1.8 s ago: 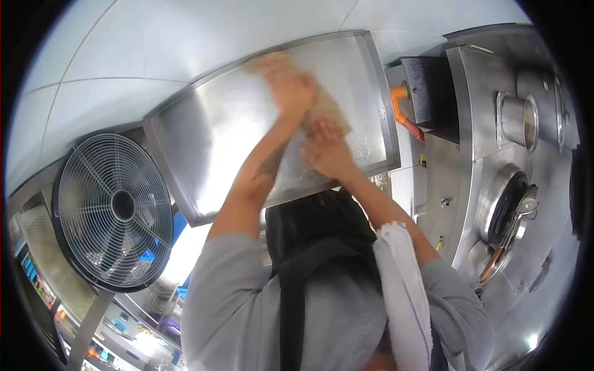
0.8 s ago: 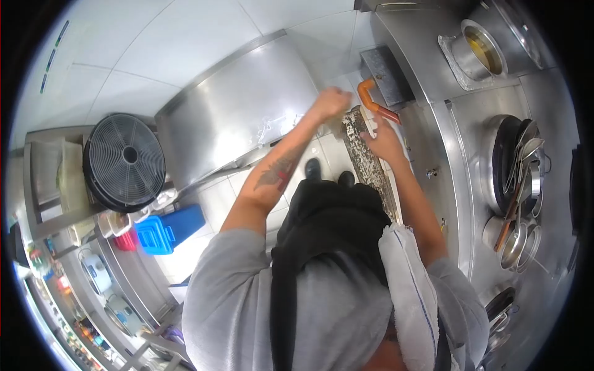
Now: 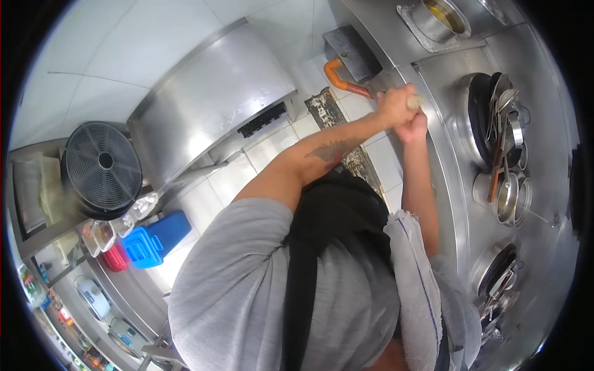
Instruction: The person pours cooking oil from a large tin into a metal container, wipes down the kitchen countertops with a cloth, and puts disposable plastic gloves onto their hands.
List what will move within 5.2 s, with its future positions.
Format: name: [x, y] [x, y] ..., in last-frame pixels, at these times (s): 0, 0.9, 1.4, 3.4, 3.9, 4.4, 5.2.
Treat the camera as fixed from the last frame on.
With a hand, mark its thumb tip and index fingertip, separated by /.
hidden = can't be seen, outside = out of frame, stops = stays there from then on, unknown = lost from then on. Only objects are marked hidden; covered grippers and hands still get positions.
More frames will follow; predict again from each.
tan cleaning cloth: [412, 102] [423, 111] [389, 109] hidden hidden hidden [338, 98]
left hand: [419, 101]/[414, 91] [436, 98]/[423, 101] [384, 106]/[382, 100] unknown
right hand: [416, 100]/[399, 90] [418, 122]/[414, 121] [391, 113]/[392, 108] unknown

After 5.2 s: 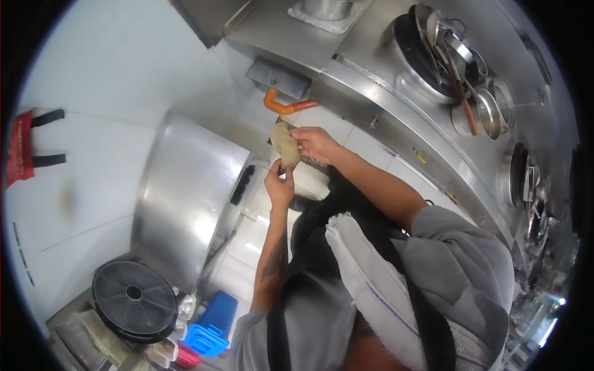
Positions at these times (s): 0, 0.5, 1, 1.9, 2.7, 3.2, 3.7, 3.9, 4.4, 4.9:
tan cleaning cloth: [285, 145] [362, 166] [361, 170] [188, 193] [153, 226] [165, 265] [215, 181] [221, 168] [178, 198] [158, 236]
left hand: [291, 165]/[286, 161] [352, 164]/[347, 163] [337, 185]/[324, 175] [185, 256]/[178, 257] [179, 285]/[178, 294] stops
right hand: [295, 133]/[289, 134] [387, 148]/[382, 143] [384, 147]/[380, 148] [192, 182]/[183, 161] [160, 233]/[144, 223] [170, 275]/[159, 269] [227, 175]/[226, 181] [233, 164]/[233, 162] [167, 181]/[165, 175] [169, 254]/[153, 241]

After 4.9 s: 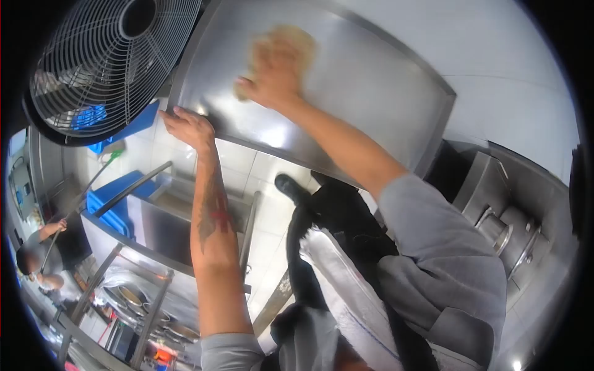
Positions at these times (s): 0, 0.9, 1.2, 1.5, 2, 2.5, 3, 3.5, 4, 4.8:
tan cleaning cloth: [281, 58] [248, 14] [401, 76] [326, 26] [329, 97] [399, 182] [371, 185] [328, 121] [273, 32] [370, 62]
right hand: [243, 80]/[266, 44] [229, 29]/[249, 1] [384, 78]/[406, 61] [289, 28]/[324, 12] [303, 120]/[326, 79] [390, 200]/[399, 188] [378, 173]/[366, 169] [346, 141]/[354, 114] [267, 53]/[270, 29] [340, 46]/[342, 39]

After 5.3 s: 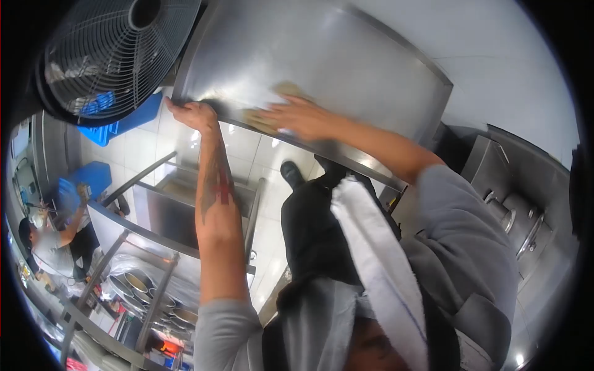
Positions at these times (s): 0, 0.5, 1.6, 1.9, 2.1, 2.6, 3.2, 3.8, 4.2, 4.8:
tan cleaning cloth: [280, 109] [436, 188] [386, 261] [386, 292] [385, 313] [339, 356] [305, 365] [317, 361] [354, 358] [406, 348]
left hand: [189, 104]/[167, 98] [190, 117]/[179, 121] [387, 267]/[391, 260] [394, 290]/[393, 289] [388, 316]/[388, 313] [339, 359]/[336, 358] [302, 367]/[302, 366] [322, 361]/[323, 360] [356, 361]/[361, 360] [408, 347]/[409, 347]
right hand: [294, 127]/[267, 127] [441, 196]/[442, 194] [379, 271]/[394, 262] [379, 295]/[388, 291] [374, 325]/[381, 316] [340, 355]/[344, 351] [305, 363]/[306, 362] [313, 363]/[312, 362] [345, 356]/[346, 357] [403, 351]/[403, 351]

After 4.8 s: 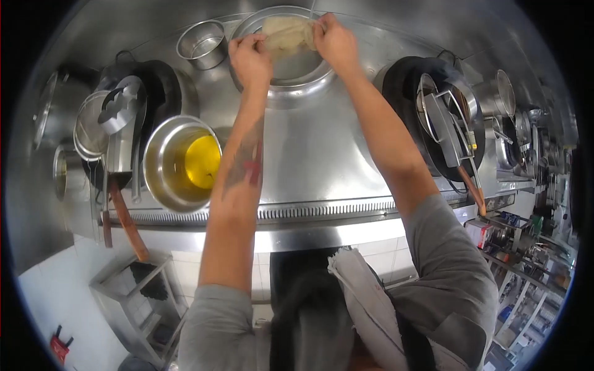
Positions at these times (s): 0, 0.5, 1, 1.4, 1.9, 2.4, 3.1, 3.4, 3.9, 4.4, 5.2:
tan cleaning cloth: [287, 35] [279, 55] [320, 57] [319, 155] [341, 141] [368, 163] [338, 169] [323, 172] [313, 161] [453, 207] [263, 228]
left hand: [264, 44]/[266, 39] [278, 70]/[278, 64] [346, 70]/[347, 67] [324, 157]/[328, 157] [356, 173]/[346, 163] [376, 180]/[384, 175] [338, 158]/[337, 156] [342, 162]/[331, 150] [344, 185]/[341, 175] [466, 283]/[475, 267] [286, 318]/[277, 312]
right hand: [315, 29]/[317, 25] [292, 69]/[290, 67] [361, 95]/[360, 71] [342, 187]/[341, 172] [368, 179]/[348, 181] [373, 177]/[353, 167] [338, 190]/[335, 185] [363, 213]/[374, 190] [443, 246]/[445, 238] [477, 261]/[467, 245] [263, 263]/[259, 254]

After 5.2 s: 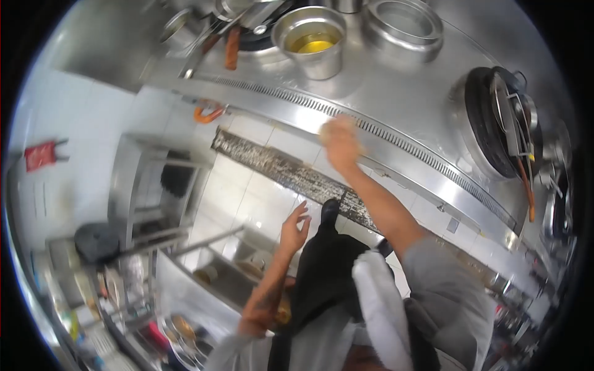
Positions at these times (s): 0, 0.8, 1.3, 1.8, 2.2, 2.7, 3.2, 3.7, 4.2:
tan cleaning cloth: [334, 135] [408, 121] [408, 121] hidden hidden hidden hidden hidden hidden
left hand: [311, 220]/[307, 203] [357, 199]/[359, 190] [442, 255]/[441, 252] [475, 270]/[474, 267] [493, 332]/[492, 330] [518, 304]/[516, 302] [482, 363]/[482, 362] outside outside
right hand: [327, 141]/[331, 125] [478, 242]/[475, 230] [437, 346]/[438, 344] outside outside outside outside outside outside

